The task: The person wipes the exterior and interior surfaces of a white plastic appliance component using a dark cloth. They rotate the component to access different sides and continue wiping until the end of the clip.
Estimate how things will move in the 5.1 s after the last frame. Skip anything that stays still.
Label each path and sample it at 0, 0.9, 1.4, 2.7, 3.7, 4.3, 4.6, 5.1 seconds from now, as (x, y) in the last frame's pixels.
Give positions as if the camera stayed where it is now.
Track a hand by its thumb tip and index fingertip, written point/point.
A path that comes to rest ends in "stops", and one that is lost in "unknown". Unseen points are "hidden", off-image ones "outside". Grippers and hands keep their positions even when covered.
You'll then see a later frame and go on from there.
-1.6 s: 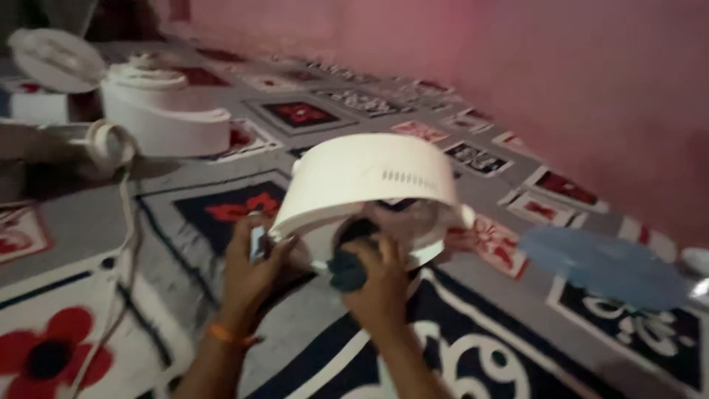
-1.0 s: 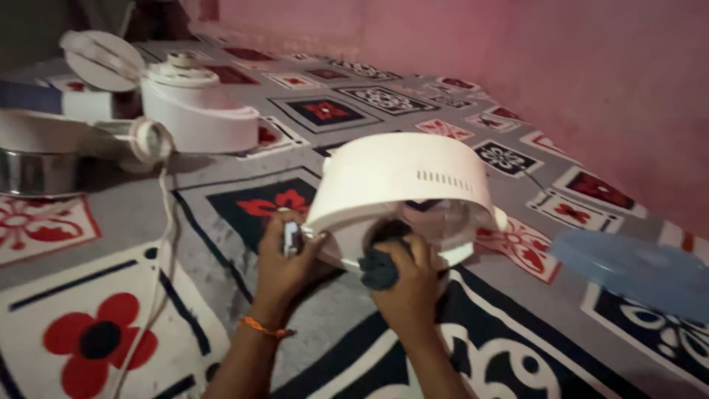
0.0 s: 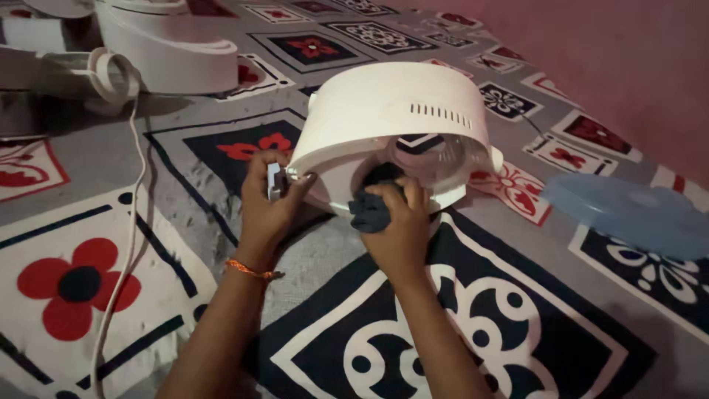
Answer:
white plastic juicer housing: (392, 131) (389, 137) (393, 128) (395, 131) (387, 137) (388, 136) (380, 146) (400, 133)
dark cloth: (370, 212) (368, 220) (372, 210) (399, 184) (353, 213) (395, 175) (391, 189) (389, 211)
left hand: (311, 178)/(289, 168) (307, 179)/(285, 169) (312, 176)/(290, 166) (308, 175)/(287, 161) (302, 169)/(287, 144) (300, 171)/(283, 146) (296, 174)/(279, 153) (308, 173)/(291, 148)
right hand: (365, 217)/(371, 193) (360, 220)/(369, 194) (361, 218)/(371, 192) (394, 179)/(409, 163) (346, 223)/(351, 190) (392, 190)/(402, 161) (390, 214)/(400, 179) (384, 228)/(392, 203)

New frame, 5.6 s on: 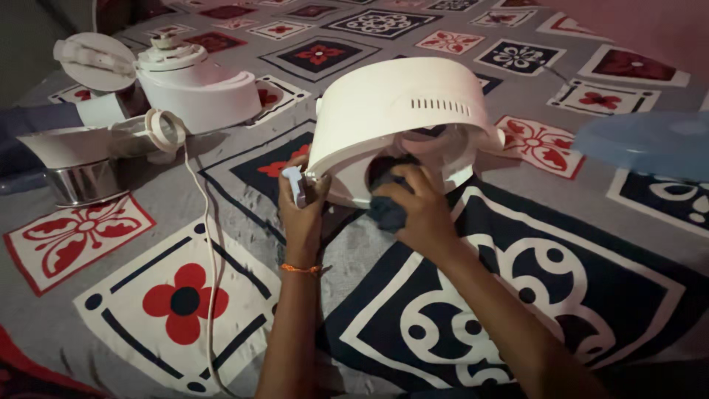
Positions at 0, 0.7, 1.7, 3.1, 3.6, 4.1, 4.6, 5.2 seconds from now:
white plastic juicer housing: (399, 126) (401, 127) (392, 127) (402, 152) (389, 140) (377, 143) (381, 140) (375, 141)
dark cloth: (389, 206) (437, 156) (398, 178) (366, 94) (459, 59) (486, 94) (460, 98) (424, 72)
left hand: (329, 179)/(310, 162) (333, 180)/(303, 157) (335, 187)/(308, 151) (301, 187)/(311, 163) (302, 179)/(309, 154) (281, 174)/(301, 152) (290, 168)/(308, 149) (293, 173)/(303, 150)
right hand: (395, 220)/(380, 194) (434, 170)/(441, 142) (386, 181)/(397, 160) (296, 130)/(296, 101) (442, 61)/(463, 41) (462, 103)/(497, 77) (458, 91)/(460, 94) (384, 102)/(426, 30)

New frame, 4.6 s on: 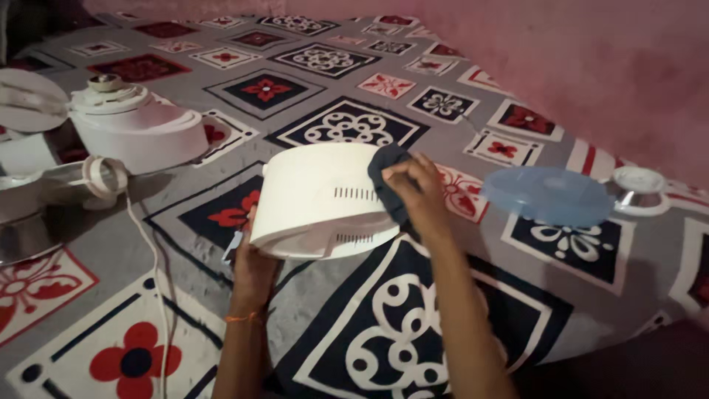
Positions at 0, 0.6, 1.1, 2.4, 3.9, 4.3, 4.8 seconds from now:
white plastic juicer housing: (328, 199) (322, 201) (342, 201) (321, 203) (340, 212) (335, 200) (325, 202)
dark cloth: (389, 177) (360, 162) (328, 154) (352, 165) (318, 182) (296, 155) (331, 135)
left hand: (247, 227)/(264, 205) (250, 234)/(258, 207) (250, 240)/(257, 209) (255, 238)/(258, 208) (259, 244)/(264, 219) (277, 252)/(269, 227) (267, 245)/(279, 214)
right hand: (387, 174)/(389, 172) (329, 182)/(361, 131) (251, 200)/(260, 159) (330, 183)/(343, 152) (243, 231)/(254, 197) (240, 215)/(248, 189) (297, 153)/(305, 129)

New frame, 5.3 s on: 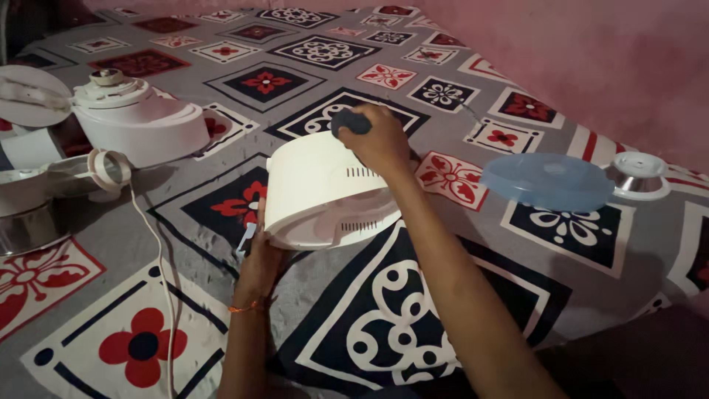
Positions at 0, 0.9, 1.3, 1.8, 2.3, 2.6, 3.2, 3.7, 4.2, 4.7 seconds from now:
white plastic juicer housing: (335, 188) (334, 196) (337, 205) (325, 223) (337, 204) (331, 206) (338, 206) (342, 210) (340, 208) (336, 206)
dark cloth: (350, 123) (400, 160) (367, 169) (361, 204) (355, 246) (314, 256) (293, 203) (282, 219) (282, 236) (279, 226)
left hand: (263, 227)/(265, 199) (251, 227)/(269, 207) (279, 247)/(271, 230) (282, 246)/(269, 229) (242, 230)/(262, 214) (243, 228)/(263, 217) (246, 233)/(268, 224) (248, 229)/(269, 221) stops
right hand: (341, 133)/(354, 112) (391, 168)/(399, 152) (361, 204)/(368, 159) (357, 232)/(351, 195) (346, 277)/(340, 235) (309, 284)/(307, 236) (293, 228)/(298, 202) (282, 221)/(284, 218) (289, 248)/(290, 246) (281, 238)/(282, 237)

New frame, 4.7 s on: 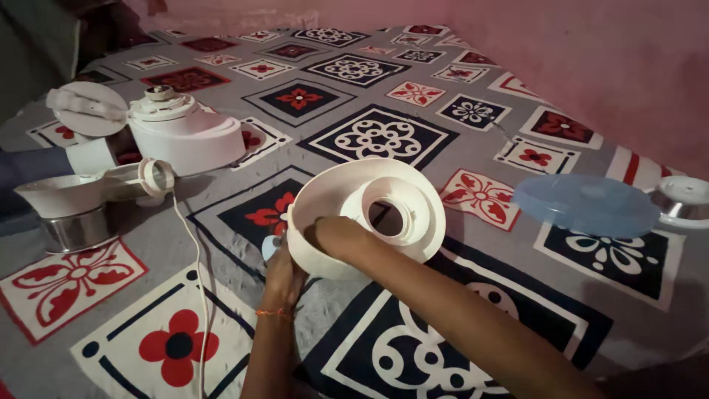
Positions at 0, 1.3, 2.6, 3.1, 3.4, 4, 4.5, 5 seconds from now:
white plastic juicer housing: (366, 217) (368, 222) (359, 247) (363, 252) (364, 248) (362, 243) (357, 240) (357, 234)
dark cloth: (311, 234) (309, 239) (306, 288) (292, 266) (291, 252) (292, 245) (285, 258) (399, 189)
left hand: (285, 233)/(298, 231) (286, 234)/(297, 231) (292, 242)/(307, 240) (295, 242)/(307, 238) (300, 244)/(310, 239) (301, 242)/(308, 235) (302, 242)/(307, 232) (291, 236)/(297, 229)
right hand: (313, 245)/(314, 245) (305, 243)/(304, 237) (310, 320)/(300, 285) (295, 285)/(294, 267) (285, 264)/(294, 243) (301, 269)/(306, 262) (291, 279)/(286, 246) (399, 186)/(405, 167)

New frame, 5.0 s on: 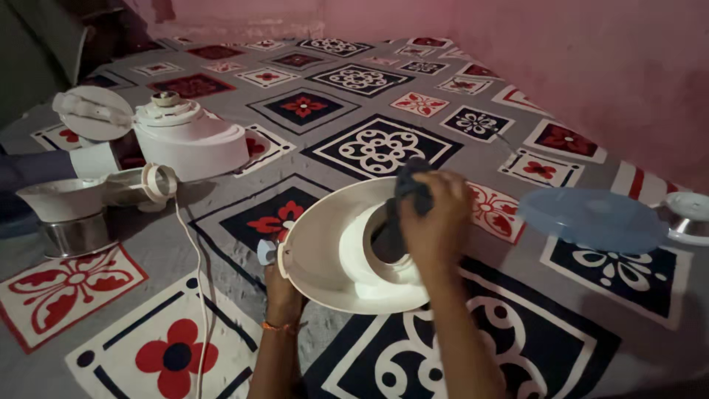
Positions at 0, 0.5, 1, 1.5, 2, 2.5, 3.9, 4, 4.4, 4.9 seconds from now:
white plastic juicer housing: (360, 246) (366, 236) (358, 229) (359, 231) (355, 228) (361, 233) (358, 228) (359, 226) (381, 233) (362, 216)
dark cloth: (405, 202) (310, 216) (417, 201) (427, 235) (400, 246) (326, 217) (370, 253) (373, 249) (417, 193) (382, 153)
left hand: (293, 247)/(299, 240) (290, 247)/(300, 241) (282, 240)/(294, 241) (282, 239)/(293, 239) (281, 236)/(294, 235) (283, 240)/(296, 240) (285, 243)/(292, 225) (289, 245)/(292, 224) (335, 287)/(296, 220) (336, 260)/(305, 225)
right hand: (405, 199)/(411, 179) (333, 226)/(318, 209) (415, 201)/(406, 189) (413, 245)/(434, 228) (394, 255)/(403, 231) (334, 218)/(319, 200) (371, 275)/(369, 240) (373, 270)/(368, 236) (413, 217)/(399, 184) (387, 181)/(379, 147)

